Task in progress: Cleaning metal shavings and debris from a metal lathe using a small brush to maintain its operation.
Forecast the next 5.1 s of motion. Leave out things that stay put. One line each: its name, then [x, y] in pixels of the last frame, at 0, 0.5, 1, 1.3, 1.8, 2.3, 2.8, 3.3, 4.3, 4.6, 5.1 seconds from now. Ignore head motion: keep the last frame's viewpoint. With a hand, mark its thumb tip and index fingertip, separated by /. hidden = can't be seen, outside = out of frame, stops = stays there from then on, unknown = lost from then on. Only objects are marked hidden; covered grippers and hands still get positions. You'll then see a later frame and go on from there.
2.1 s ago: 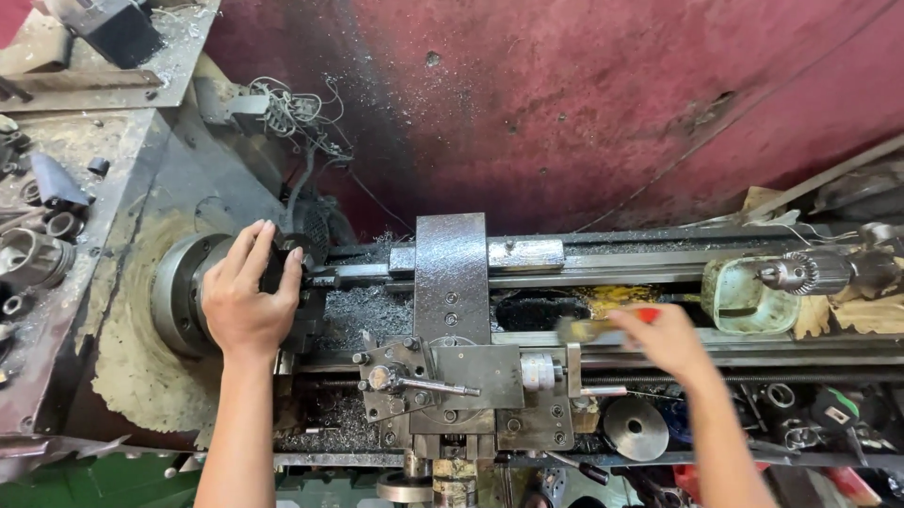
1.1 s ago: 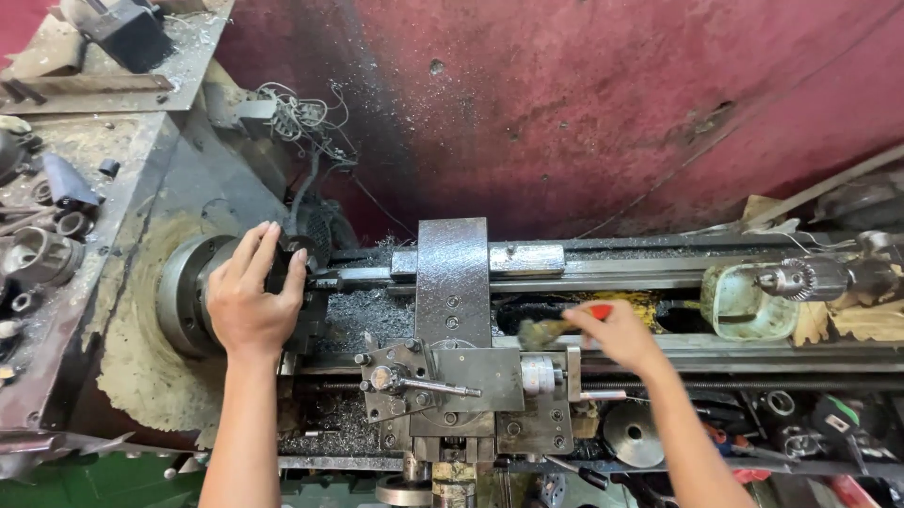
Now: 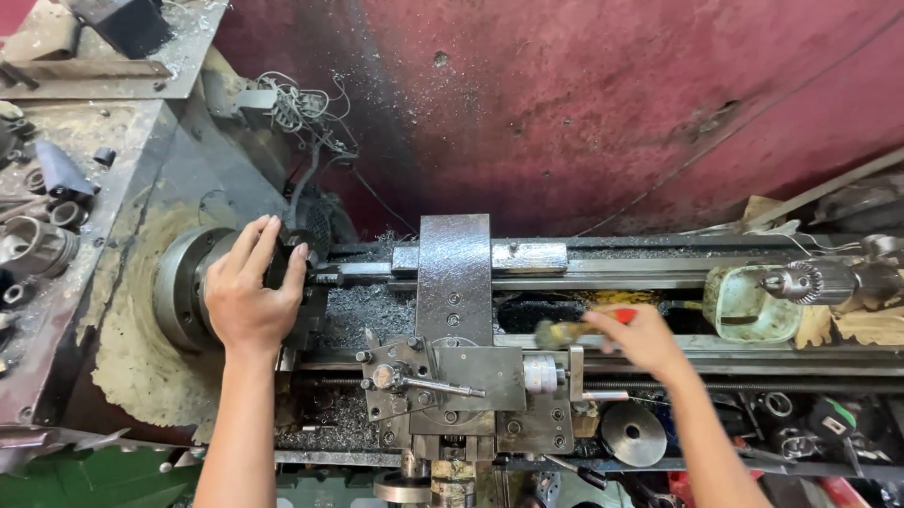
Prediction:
small red-handled brush: [585, 326] [687, 333] [549, 321] [663, 341] [643, 333] [567, 322] [696, 330] [548, 322] [545, 321] [581, 327] [698, 334]
right hand: [590, 319]/[590, 320] [695, 325]/[693, 350] [550, 313]/[546, 311] [672, 333]/[673, 336] [648, 323]/[648, 341] [573, 311]/[574, 313] [700, 319]/[716, 358] [549, 312]/[548, 316] [549, 313]/[544, 312] [585, 315]/[586, 332] [696, 321]/[694, 337]

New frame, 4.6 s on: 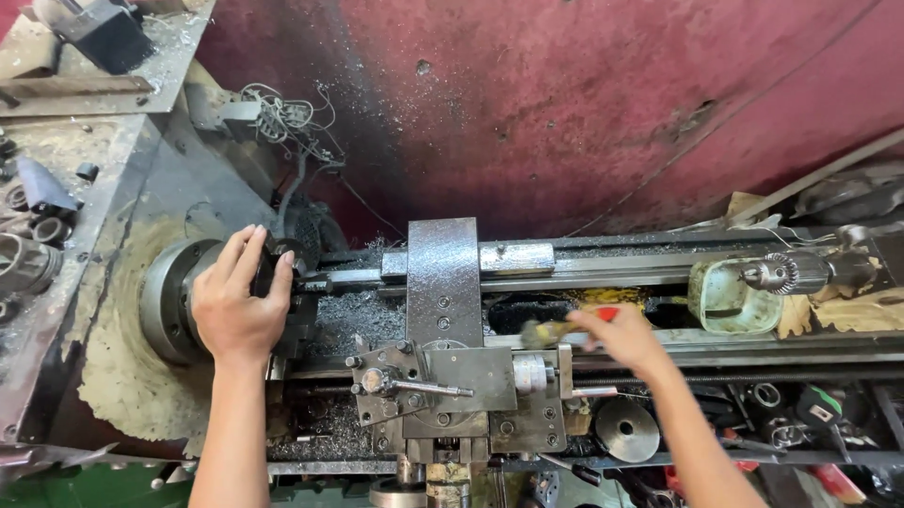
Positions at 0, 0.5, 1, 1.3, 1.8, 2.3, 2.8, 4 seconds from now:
small red-handled brush: [568, 326] [682, 328] [544, 319] [649, 330] [613, 331] [540, 317] [718, 329] [666, 330]
right hand: [571, 314]/[574, 330] [679, 316]/[679, 331] [543, 306]/[539, 319] [650, 319]/[656, 349] [613, 319]/[606, 338] [541, 309]/[548, 320] [709, 327]/[721, 340] [668, 321]/[664, 333]

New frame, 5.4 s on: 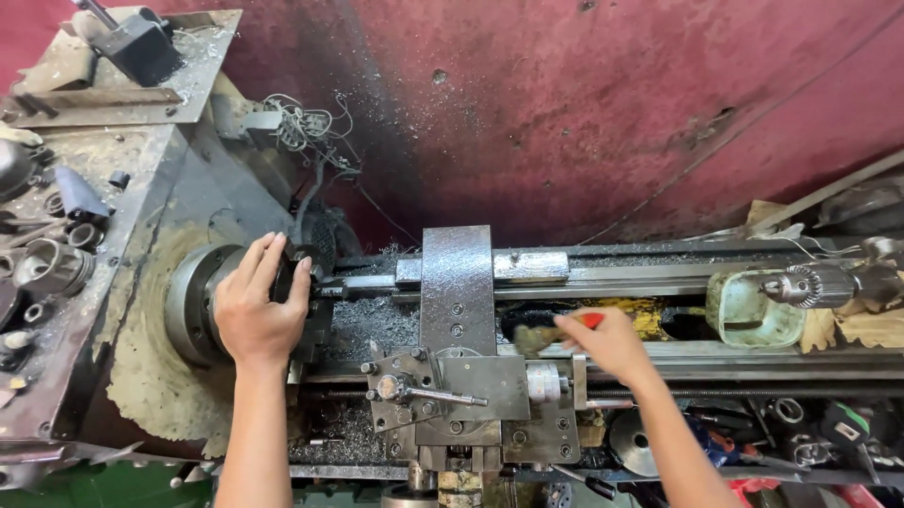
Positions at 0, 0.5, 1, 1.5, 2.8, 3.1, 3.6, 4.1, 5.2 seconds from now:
small red-handled brush: [557, 332] [664, 340] [594, 335] [610, 337] [608, 333] [750, 343] [628, 345] [759, 362] [642, 361]
right hand: [558, 321]/[558, 326] [667, 330]/[670, 333] [590, 332]/[594, 334] [609, 330]/[606, 329] [605, 328]/[615, 339] [752, 329]/[777, 380] [629, 340]/[634, 370] [760, 360]/[767, 365] [642, 358]/[635, 354]

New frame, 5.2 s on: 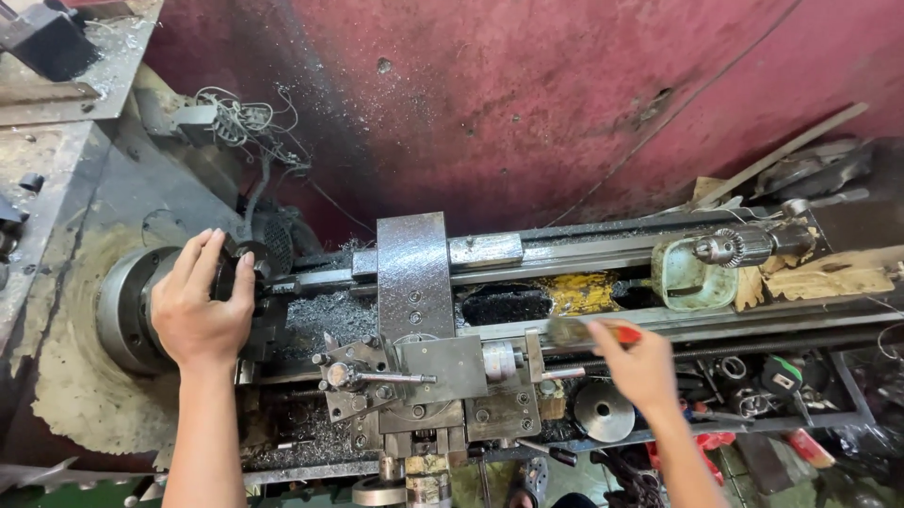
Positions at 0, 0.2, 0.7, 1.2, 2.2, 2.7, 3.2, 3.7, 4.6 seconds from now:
small red-handled brush: [592, 332] [588, 331] [600, 321] [673, 319] [590, 306] [632, 309] [510, 309] [684, 306] [619, 315]
right hand: [591, 329]/[586, 326] [587, 328]/[583, 332] [598, 316]/[595, 315] [671, 310]/[671, 322] [591, 294]/[583, 307] [619, 301]/[632, 308] [513, 301]/[511, 302] [676, 304]/[680, 306] [619, 303]/[616, 314]

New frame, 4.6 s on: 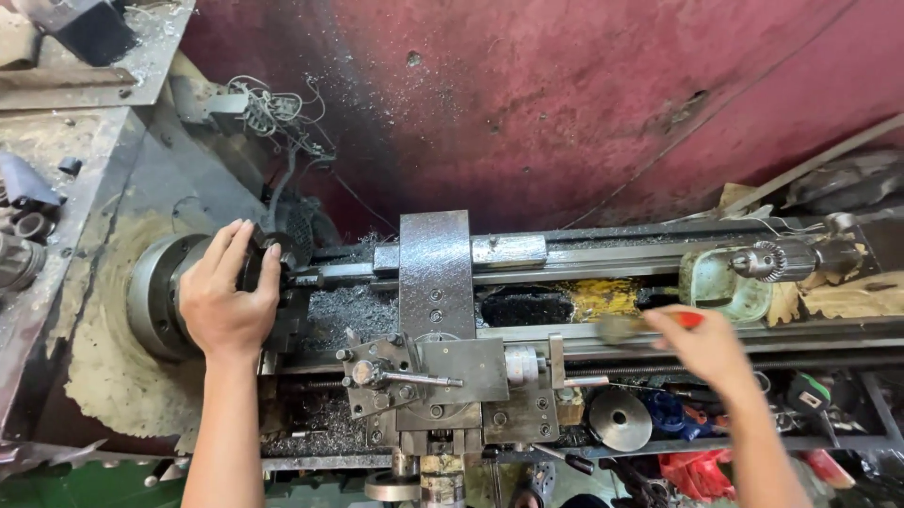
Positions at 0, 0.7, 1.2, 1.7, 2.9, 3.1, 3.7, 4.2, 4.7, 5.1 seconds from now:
small red-handled brush: [647, 326] [540, 316] [654, 324] [619, 331] [611, 367] [625, 364] [794, 374] [612, 408] [821, 392] [629, 399]
right hand: [649, 314]/[644, 324] [540, 307]/[538, 304] [655, 320]/[654, 317] [609, 324]/[607, 322] [610, 360]/[600, 364] [623, 363]/[614, 358] [790, 373]/[791, 365] [600, 408]/[595, 393] [824, 393]/[828, 387] [622, 404]/[620, 385]

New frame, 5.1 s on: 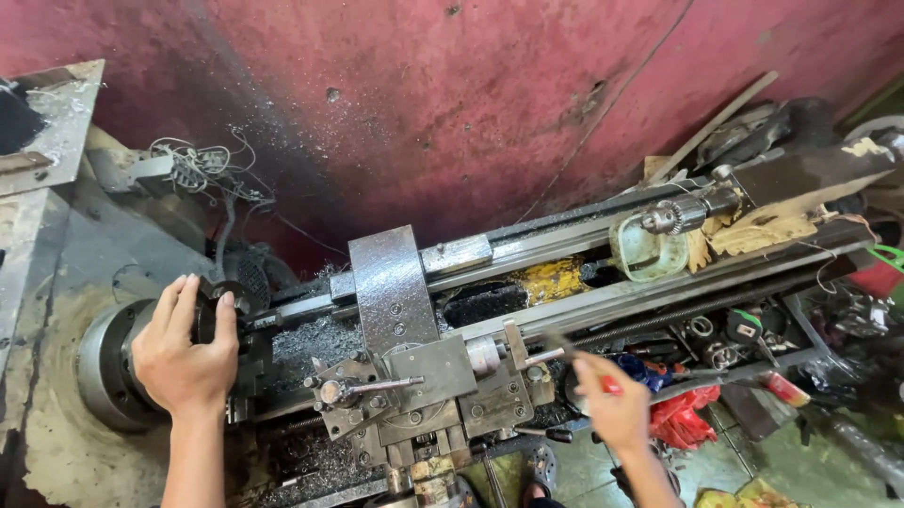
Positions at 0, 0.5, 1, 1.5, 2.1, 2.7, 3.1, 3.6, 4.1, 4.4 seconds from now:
small red-handled brush: [585, 365] [652, 345] [594, 354] [604, 345] [629, 331] [708, 311] [664, 324] [655, 328] [730, 315] [570, 383]
right hand: [580, 371]/[576, 355] [650, 342]/[648, 334] [591, 353]/[588, 340] [605, 337]/[602, 333] [621, 335]/[621, 328] [704, 307]/[705, 305] [656, 326]/[658, 329] [654, 327]/[648, 318] [729, 316]/[726, 318] [562, 387]/[557, 369]

